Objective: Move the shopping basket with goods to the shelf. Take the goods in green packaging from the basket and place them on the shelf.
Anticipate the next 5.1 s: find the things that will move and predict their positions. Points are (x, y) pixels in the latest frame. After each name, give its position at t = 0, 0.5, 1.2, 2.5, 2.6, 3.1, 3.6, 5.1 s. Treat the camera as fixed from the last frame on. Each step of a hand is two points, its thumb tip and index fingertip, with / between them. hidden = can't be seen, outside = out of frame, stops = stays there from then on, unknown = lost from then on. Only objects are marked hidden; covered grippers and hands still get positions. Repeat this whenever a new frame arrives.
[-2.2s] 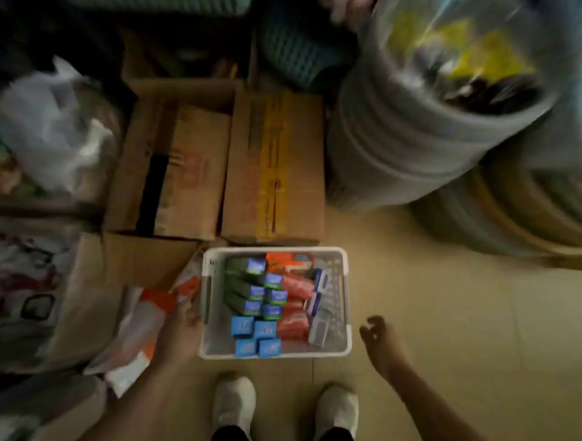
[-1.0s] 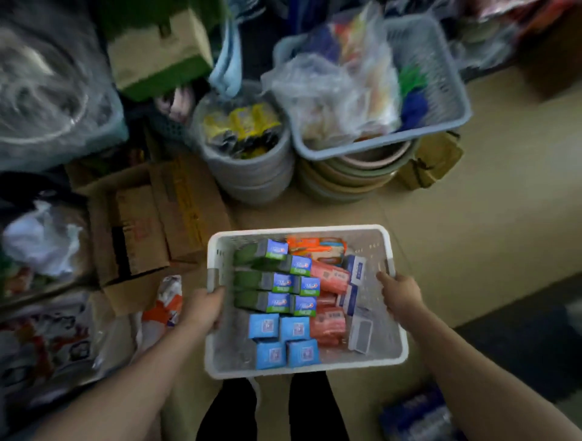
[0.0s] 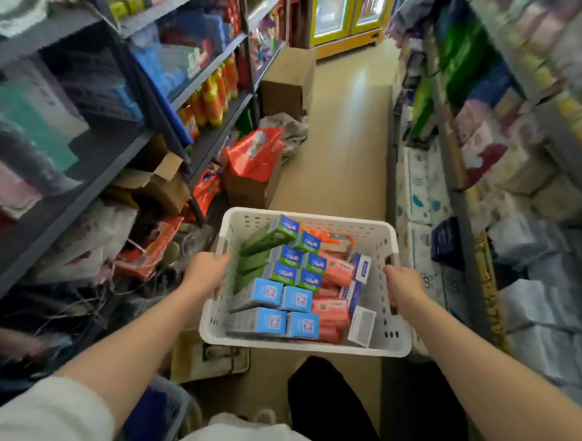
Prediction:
white plastic basket: (306, 282) (343, 143) (347, 57) (306, 43) (302, 46) (296, 50) (291, 53) (291, 53)
green toothpaste box: (273, 235) (273, 235) (273, 235) (273, 235) (273, 235) (273, 235) (273, 235) (290, 4)
green toothpaste box: (306, 242) (306, 242) (306, 242) (306, 242) (306, 242) (306, 242) (306, 242) (287, 7)
left hand: (229, 253)/(226, 273) (294, 126)/(294, 133) (316, 42)/(316, 43) (290, 41)/(293, 37) (287, 44)/(290, 44) (285, 50)/(288, 49) (279, 47)/(275, 51) (293, 12)/(286, 15)
right hand: (384, 269)/(383, 278) (395, 131)/(394, 135) (381, 51)/(380, 52) (314, 32)/(315, 32) (309, 35)/(311, 33) (296, 36)/(296, 35) (286, 32)/(281, 33) (296, 15)/(297, 14)

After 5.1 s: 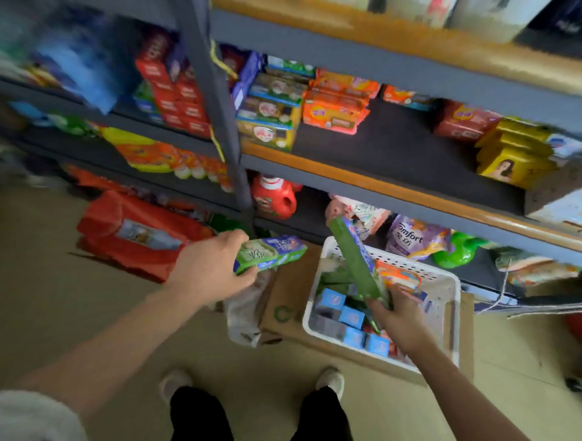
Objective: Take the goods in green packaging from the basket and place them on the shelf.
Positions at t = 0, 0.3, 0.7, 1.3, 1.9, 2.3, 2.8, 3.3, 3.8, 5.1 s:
green toothpaste box: (269, 254) outside outside (69, 79) (84, 68) (74, 57) (75, 68) stops
green toothpaste box: (358, 259) (186, 215) (98, 125) (86, 64) (107, 79) (116, 74) (100, 76) stops
green toothpaste box: (285, 327) (285, 327) (285, 327) (285, 327) (285, 327) (285, 327) (285, 327) (285, 327) (363, 289) (315, 233)
green toothpaste box: (301, 355) (301, 355) (301, 355) (301, 355) (301, 355) (301, 355) (301, 355) (301, 355) (371, 313) (354, 289)
left hand: (255, 269)/(244, 246) outside/(11, 182) (36, 83)/(16, 66) (99, 141)/(100, 106) (100, 144)/(108, 115) (98, 111)/(116, 90) (116, 190)/(143, 184) (269, 266)/(282, 266) (359, 276)/(367, 273) (292, 237)/(299, 216)
right hand: (363, 298)/(374, 306) (201, 255)/(222, 255) (123, 171)/(142, 180) (94, 103)/(124, 81) (133, 165)/(135, 142) (141, 155)/(147, 127) (175, 222)/(187, 221) (341, 323)/(356, 320) (368, 308)/(379, 323) (330, 315)/(330, 336)

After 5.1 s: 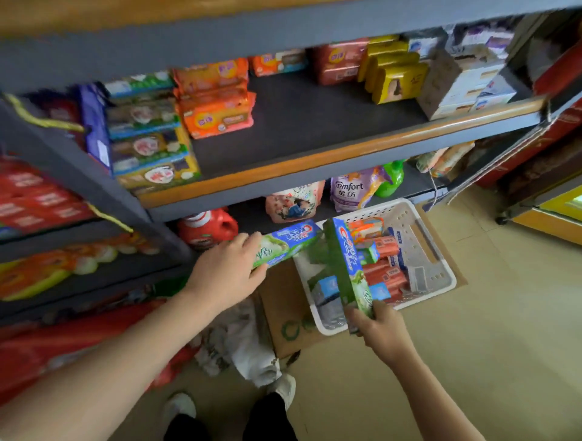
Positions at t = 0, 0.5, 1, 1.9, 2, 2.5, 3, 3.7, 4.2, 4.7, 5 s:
green toothpaste box: (284, 244) outside outside outside outside stops
green toothpaste box: (348, 268) (134, 244) outside outside outside stops
green toothpaste box: (338, 265) (338, 265) (338, 265) (338, 265) (338, 265) (338, 265) (338, 265) (338, 265) (338, 265) (353, 262) (357, 259)
green toothpaste box: (366, 256) (366, 256) (366, 256) (366, 256) (366, 256) (366, 256) (366, 256) (366, 256) (366, 256) (340, 249) (388, 257)
left hand: (264, 263)/(256, 237) outside outside outside outside outside outside outside (261, 300)/(264, 300) (355, 261)/(351, 255) (383, 260)/(353, 260)
right hand: (347, 310)/(357, 327) (105, 321)/(122, 318) outside outside outside outside outside (61, 303)/(75, 286) (351, 281)/(357, 276) (359, 241)/(365, 245) (415, 247)/(413, 257)

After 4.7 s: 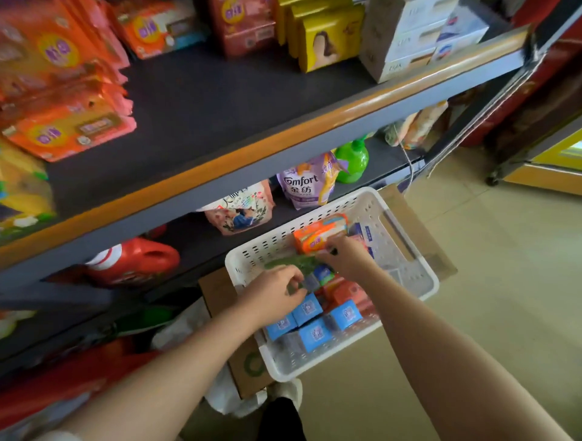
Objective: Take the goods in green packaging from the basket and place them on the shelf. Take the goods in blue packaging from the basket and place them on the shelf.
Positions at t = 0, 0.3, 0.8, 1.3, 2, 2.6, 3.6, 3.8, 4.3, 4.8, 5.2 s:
green toothpaste box: (311, 280) (319, 273) (271, 307) (196, 296) outside outside outside stops
green toothpaste box: (298, 263) (357, 266) (339, 302) (277, 272) outside outside outside stops
light blue toothpaste box: (279, 326) (279, 326) (279, 326) (279, 326) (279, 326) (279, 326) (279, 326) (279, 326) (279, 326) (286, 312) (280, 318)
light blue toothpaste box: (306, 309) (306, 309) (306, 309) (306, 309) (306, 309) (306, 309) (306, 309) (306, 309) (306, 309) (313, 291) (314, 311)
left hand: (307, 285)/(304, 276) (345, 275)/(313, 277) (287, 299)/(269, 295) (173, 338)/(153, 301) unknown
right hand: (316, 252)/(327, 254) (383, 254)/(384, 265) (355, 315)/(358, 314) (300, 336)/(303, 300) outside outside outside outside (309, 344)/(308, 308) (311, 297)/(317, 267) (323, 308)/(334, 284)

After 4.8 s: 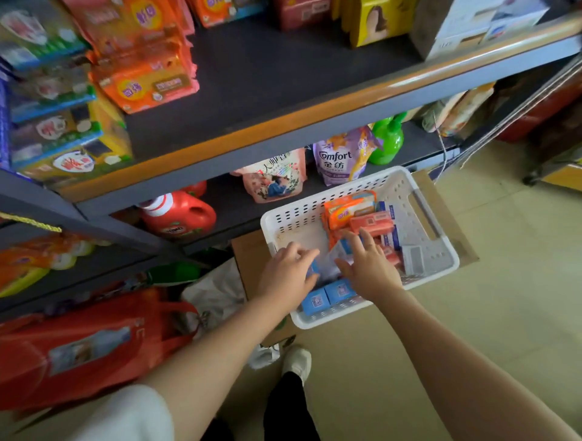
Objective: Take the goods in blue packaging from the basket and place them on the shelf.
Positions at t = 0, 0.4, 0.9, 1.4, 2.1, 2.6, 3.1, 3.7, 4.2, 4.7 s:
light blue toothpaste box: (312, 269) (307, 272) (301, 275) (99, 316) outside outside outside outside outside outside
light blue toothpaste box: (338, 255) (337, 273) (351, 248) (203, 251) outside outside outside outside outside outside
left hand: (316, 270)/(316, 246) (316, 273)/(288, 273) (290, 280)/(261, 271) (64, 349)/(49, 312) outside outside outside outside outside outside
right hand: (337, 258)/(344, 234) (345, 271)/(357, 252) (367, 262)/(382, 244) (232, 273)/(248, 270) outside outside outside outside outside outside

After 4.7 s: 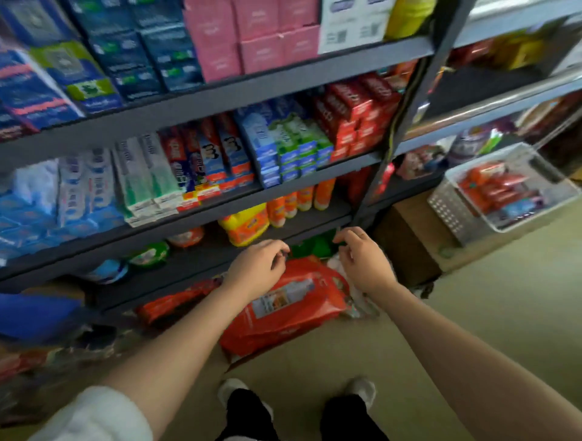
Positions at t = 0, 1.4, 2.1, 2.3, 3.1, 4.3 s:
light blue toothpaste box: (512, 211) (514, 209) (514, 185) (500, 182) (315, 271) (64, 209)
light blue toothpaste box: (527, 206) (519, 208) (513, 213) (518, 200) (344, 226) (104, 186)
left hand: (283, 254)/(288, 248) (529, 205)/(503, 201) (517, 183)/(502, 180) (506, 182)/(488, 180) (327, 278)/(296, 277) (80, 239)/(48, 209)
right hand: (343, 245)/(336, 240) (522, 212)/(506, 202) (526, 212)/(524, 211) (520, 196)/(529, 206) (369, 240)/(365, 218) (112, 209)/(122, 182)

